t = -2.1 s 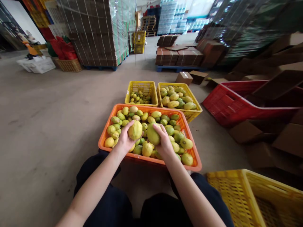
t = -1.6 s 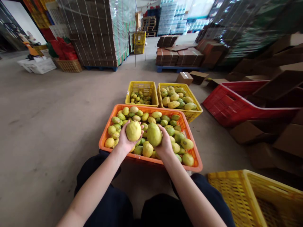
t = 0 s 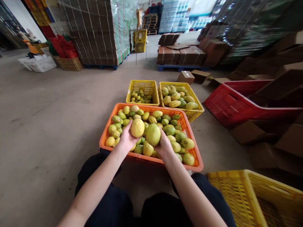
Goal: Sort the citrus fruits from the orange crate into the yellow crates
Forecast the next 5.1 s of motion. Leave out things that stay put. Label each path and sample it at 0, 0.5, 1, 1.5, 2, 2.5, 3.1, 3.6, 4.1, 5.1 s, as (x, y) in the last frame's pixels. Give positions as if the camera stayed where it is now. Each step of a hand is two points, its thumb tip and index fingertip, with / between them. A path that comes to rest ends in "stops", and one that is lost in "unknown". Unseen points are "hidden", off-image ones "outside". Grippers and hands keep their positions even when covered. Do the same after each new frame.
yellow lemon: (137, 128) (137, 128) (136, 127) (133, 125) (135, 124) (134, 125) (136, 127) (135, 122) (146, 127) (140, 128)
light green lemon: (153, 134) (158, 133) (157, 135) (157, 133) (156, 132) (156, 134) (155, 134) (159, 130) (161, 130) (165, 131)
left hand: (131, 120)/(136, 120) (132, 119)/(141, 122) (130, 119)/(140, 120) (126, 116)/(136, 118) (128, 119)/(136, 119) (129, 119)/(137, 121) (133, 121)/(137, 122) (142, 124)/(132, 116) (152, 132)/(141, 121) (135, 120)/(140, 114)
right hand: (157, 124)/(153, 125) (162, 124)/(158, 126) (161, 127)/(156, 126) (160, 125)/(157, 126) (160, 125)/(154, 124) (157, 128)/(151, 128) (157, 129)/(151, 128) (152, 129)/(161, 123) (153, 133)/(164, 123) (170, 124)/(165, 117)

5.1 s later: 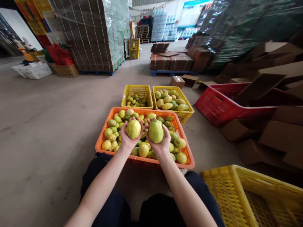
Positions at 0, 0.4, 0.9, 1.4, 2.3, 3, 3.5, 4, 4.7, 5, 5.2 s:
yellow lemon: (134, 129) (136, 129) (131, 129) (120, 129) (132, 141) (181, 118) (183, 105) hidden hidden hidden hidden
light green lemon: (156, 131) (155, 131) (150, 131) (138, 135) hidden hidden hidden hidden hidden hidden hidden
left hand: (128, 122)/(133, 116) (132, 122)/(135, 118) (127, 122)/(131, 115) (116, 122)/(119, 118) (128, 135)/(130, 132) (140, 124)/(143, 125) (140, 125)/(142, 128) (143, 124)/(145, 127) (123, 135)/(123, 138) (124, 131)/(125, 136) (121, 129)/(123, 133)
right hand: (160, 125)/(155, 119) (159, 124)/(155, 117) (152, 124)/(149, 119) (138, 127)/(138, 127) (149, 136)/(147, 137) (182, 113)/(182, 113) (182, 102)/(184, 99) (186, 135)/(184, 135) (165, 127)/(166, 126) (159, 120)/(162, 119) (158, 121)/(161, 119)

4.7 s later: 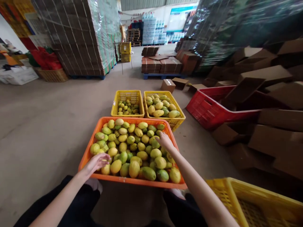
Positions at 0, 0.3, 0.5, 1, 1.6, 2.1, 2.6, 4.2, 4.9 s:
large bumpy green lemon: hidden hidden (152, 132) (139, 135) (97, 146) (91, 150) (98, 149) (116, 172) (129, 160)
small yellow-green lemon: hidden hidden hidden hidden hidden (133, 149) (130, 145) hidden (110, 157)
left hand: (108, 154)/(109, 157) (108, 150)/(111, 155) (105, 148)/(108, 152) (111, 150)/(118, 153) (92, 140)/(98, 135) (88, 139)/(93, 139) (91, 143)/(98, 138) unknown
right hand: (156, 137)/(157, 135) (151, 129)/(154, 127) (150, 129)/(152, 127) (137, 137)/(138, 133) (136, 151)/(136, 147) (132, 154)/(132, 148) (127, 147)/(133, 140) (105, 186)/(112, 159) (121, 164)/(129, 150)

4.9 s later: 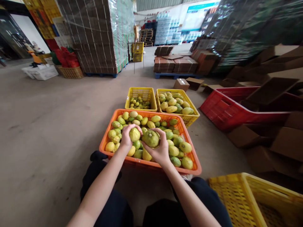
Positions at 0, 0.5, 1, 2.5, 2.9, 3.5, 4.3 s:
large bumpy green lemon: (151, 139) (149, 137) (160, 133) (148, 138) (147, 141) (150, 143) (153, 140)
small yellow-green lemon: (134, 134) (134, 132) (143, 135) (134, 135) (137, 134) (138, 135) (133, 133)
left hand: (134, 123)/(135, 129) (127, 124)/(133, 125) (138, 135)/(142, 128) (126, 122)/(134, 131) (137, 129)/(137, 131) (137, 128)/(140, 131) (130, 125)/(135, 127)
right hand: (143, 141)/(151, 130) (140, 141)/(148, 133) (150, 134)/(160, 128) (140, 140)/(150, 131) (147, 131)/(148, 132) (149, 132)/(146, 135) (154, 129)/(150, 132)

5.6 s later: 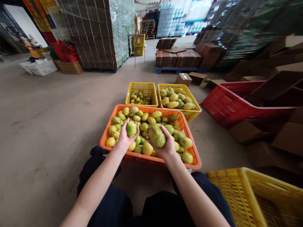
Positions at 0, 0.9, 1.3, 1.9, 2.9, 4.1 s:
large bumpy green lemon: (157, 136) (157, 136) (157, 134) (157, 135) (162, 127) (160, 127)
small yellow-green lemon: (132, 129) (133, 128) (134, 126) (137, 126) (142, 125) (142, 124)
left hand: (130, 119)/(132, 121) (130, 124)/(136, 121) (131, 122)/(137, 122) (137, 122)/(138, 122) (148, 135)/(139, 117) (149, 132)/(140, 119)
right hand: (159, 125)/(153, 127) (159, 129)/(151, 128) (160, 130)/(154, 129) (160, 130)/(156, 129) (152, 128)/(163, 121) (150, 129)/(160, 121)

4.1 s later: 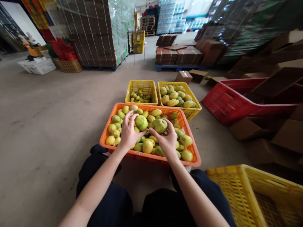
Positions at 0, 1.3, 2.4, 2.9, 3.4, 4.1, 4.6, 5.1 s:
large bumpy green lemon: (160, 125) (162, 125) (163, 132) (169, 129) (184, 131) (180, 135) (176, 90) hidden
small yellow-green lemon: (141, 122) (139, 121) (133, 129) (144, 150) hidden hidden hidden hidden
left hand: (149, 130)/(140, 117) (147, 127)/(135, 113) (132, 118)/(135, 122) (147, 141)/(148, 144) unknown
right hand: (149, 127)/(160, 119) (152, 125)/(161, 120) (169, 120)/(157, 121) (175, 118)/(165, 120) (187, 120)/(181, 121) (180, 130)/(177, 130) (172, 91)/(172, 90) (168, 98)/(169, 95)

